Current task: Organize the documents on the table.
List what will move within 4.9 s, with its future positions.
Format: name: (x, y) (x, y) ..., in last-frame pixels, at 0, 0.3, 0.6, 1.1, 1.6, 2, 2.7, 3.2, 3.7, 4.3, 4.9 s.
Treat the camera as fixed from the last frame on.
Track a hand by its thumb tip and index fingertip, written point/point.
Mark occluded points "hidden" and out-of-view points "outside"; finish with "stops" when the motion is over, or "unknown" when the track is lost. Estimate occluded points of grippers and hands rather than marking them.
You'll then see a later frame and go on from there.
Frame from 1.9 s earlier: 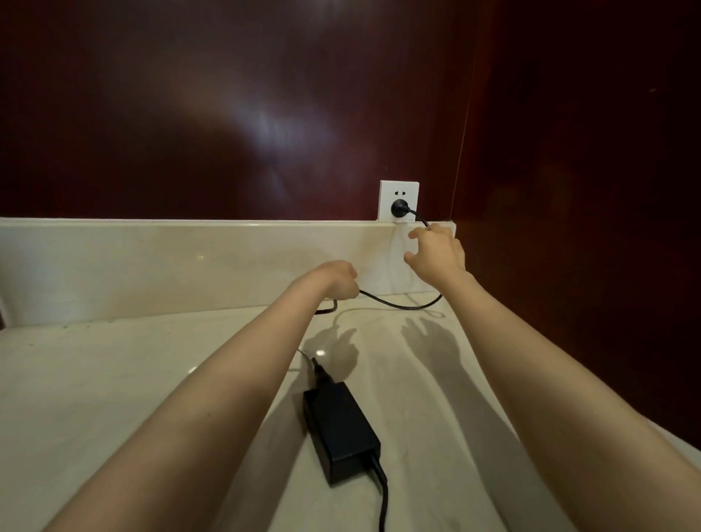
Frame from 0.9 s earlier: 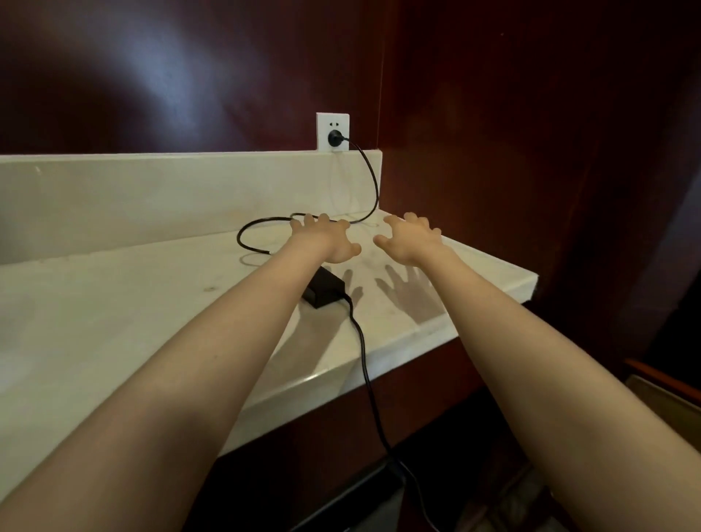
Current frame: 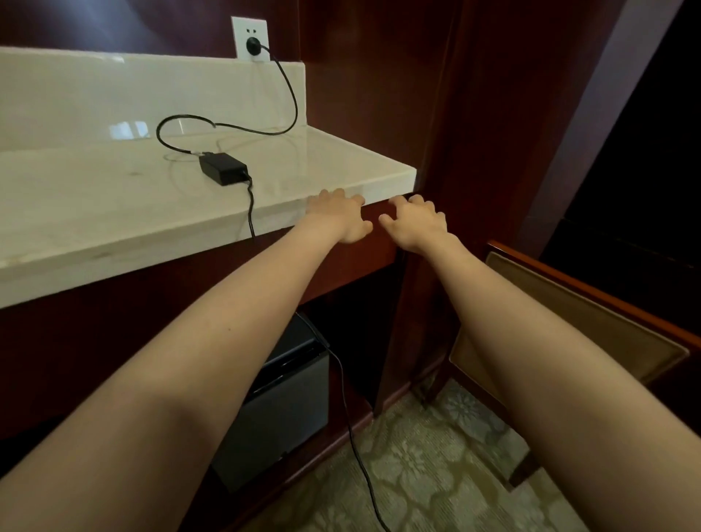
left hand: (368, 223)/(358, 198) (393, 262)/(383, 231) (402, 334)/(396, 295) (439, 518)/(434, 452) outside outside unknown
right hand: (382, 214)/(394, 199) (407, 252)/(420, 233) (426, 322)/(442, 300) (468, 496)/(486, 461) outside outside unknown

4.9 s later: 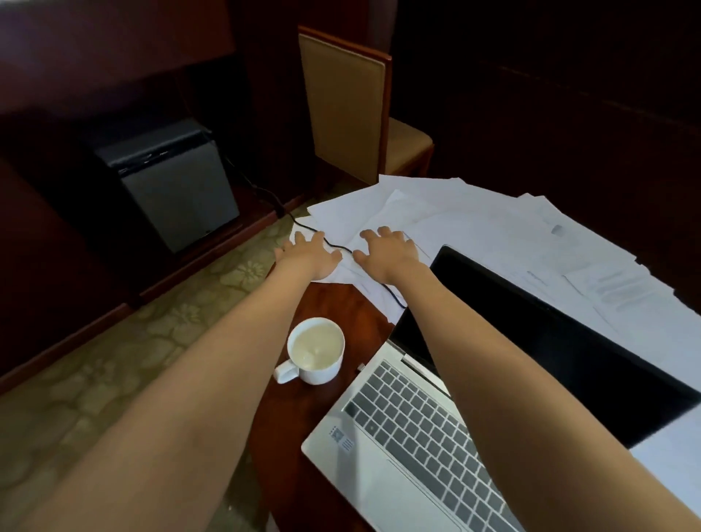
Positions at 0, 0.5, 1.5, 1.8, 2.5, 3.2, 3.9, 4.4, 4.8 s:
stack of printed documents: (674, 461) (674, 461) (674, 461) (674, 461) (674, 461) (674, 461) (674, 461) (674, 461) outside
left hand: (336, 249)/(318, 229) (343, 246)/(322, 223) (495, 281)/(450, 245) (524, 289)/(475, 252) (563, 288)/(514, 253) (637, 285)/(589, 251) (614, 327)/(585, 298) (621, 349)/(590, 334) (649, 412)/(610, 378)
right hand: (356, 248)/(365, 229) (360, 248)/(370, 226) (510, 283)/(502, 250) (539, 291)/(529, 258) (568, 285)/(553, 256) (623, 294)/(609, 266) (594, 311)/(579, 288) (600, 329)/(583, 304) (616, 344)/(599, 316)

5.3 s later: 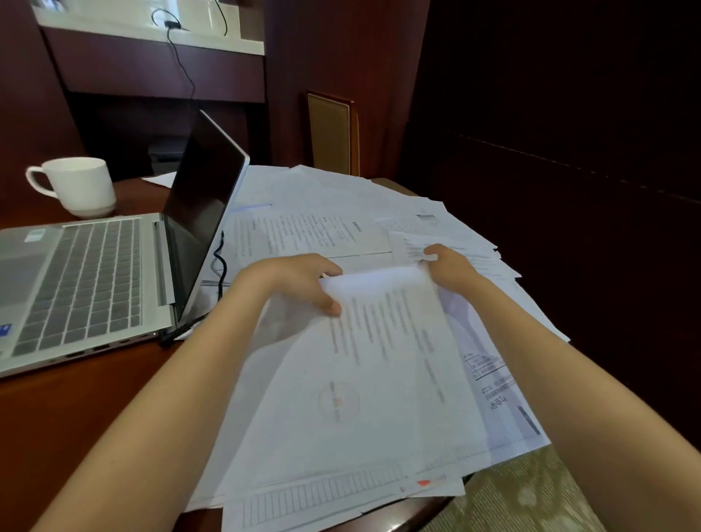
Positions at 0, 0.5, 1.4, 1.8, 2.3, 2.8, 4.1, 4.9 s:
stack of printed documents: (356, 367) (342, 277) (344, 290) (341, 311) (351, 276) (391, 186) (416, 325) (408, 302)
printed letter sheet: (493, 272) (493, 272) (448, 272) (359, 300) hidden hidden hidden hidden
left hand: (342, 310)/(338, 294) (275, 243)/(270, 232) (280, 258)/(276, 247) (293, 242)/(299, 255) (302, 259)/(292, 232) (344, 176)/(329, 148) (318, 288)/(310, 294) (370, 279)/(327, 239)
right hand: (420, 262)/(424, 249) (407, 282)/(418, 265) (433, 249)/(437, 242) (313, 257)/(332, 246) (398, 254)/(421, 245) (447, 197)/(446, 185) (450, 279)/(465, 299) (458, 278)/(480, 280)

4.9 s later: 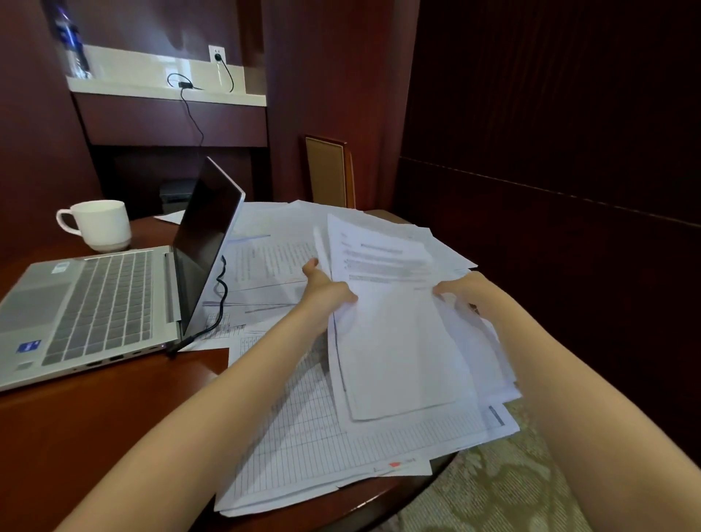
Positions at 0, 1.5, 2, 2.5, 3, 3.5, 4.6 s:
stack of printed documents: (394, 318) (395, 217) (355, 284) (333, 319) (332, 306) (346, 328) (416, 265)
left hand: (353, 294)/(316, 261) (343, 208)/(337, 197) (304, 249)/(316, 250) (283, 289)/(284, 295) (276, 285)/(279, 294) (311, 284)/(318, 292) (370, 224)/(374, 224)
right hand: (434, 291)/(453, 292) (445, 225)/(437, 222) (449, 272)/(440, 280) (417, 308)/(428, 303) (428, 331)/(431, 336) (483, 334)/(484, 334) (518, 228)/(511, 237)

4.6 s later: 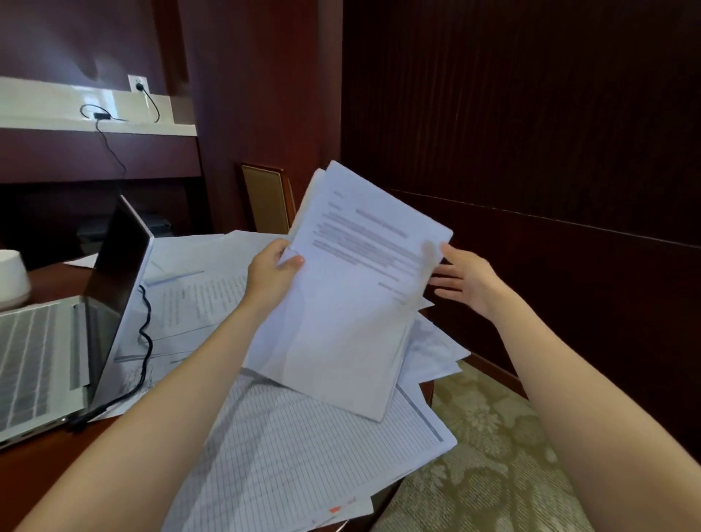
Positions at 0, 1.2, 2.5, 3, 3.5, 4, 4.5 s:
stack of printed documents: (348, 291) (333, 241) (324, 321) (353, 336) (406, 358) (427, 330) (410, 247)
left hand: (299, 254)/(303, 255) (299, 235)/(289, 225) (280, 317)/(273, 320) (310, 317)/(307, 321) (360, 329)/(351, 326) (390, 304)/(386, 304) (363, 236)/(356, 211)
right hand: (437, 247)/(434, 255) (372, 251)/(371, 240) (420, 344)/(422, 344) (417, 333)/(415, 329) (435, 327)/(428, 330) (464, 317)/(457, 300) (450, 260)/(452, 245)

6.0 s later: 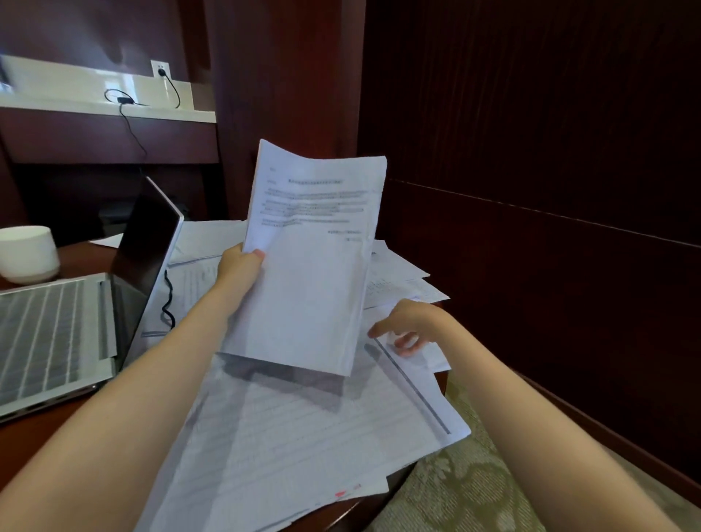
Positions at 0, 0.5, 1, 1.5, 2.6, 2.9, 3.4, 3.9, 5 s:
stack of printed documents: (309, 261) (307, 297) (324, 381) (341, 357) (354, 234) (356, 236) (302, 287) (293, 308) (333, 297)
sheet with fine ruled grid: (312, 433) (304, 445) (339, 458) hidden hidden hidden hidden hidden hidden
form sheet with large table cells: hidden hidden hidden (311, 429) (311, 429) (311, 429) (311, 429) (298, 451) hidden
left hand: (257, 251)/(264, 247) (260, 277)/(254, 273) (300, 325)/(295, 323) (311, 298)/(315, 299) (308, 214)/(304, 209) (316, 234)/(306, 229) (252, 270)/(242, 274) (251, 290)/(236, 294) (297, 262)/(294, 253)
right hand: (366, 339)/(382, 327) (354, 357)/(366, 333) (403, 305)/(395, 311) (414, 258)/(401, 276) (392, 233)/(392, 227) (390, 246)/(388, 238) (379, 333)/(384, 328) (355, 354)/(370, 342) (428, 236)/(416, 251)

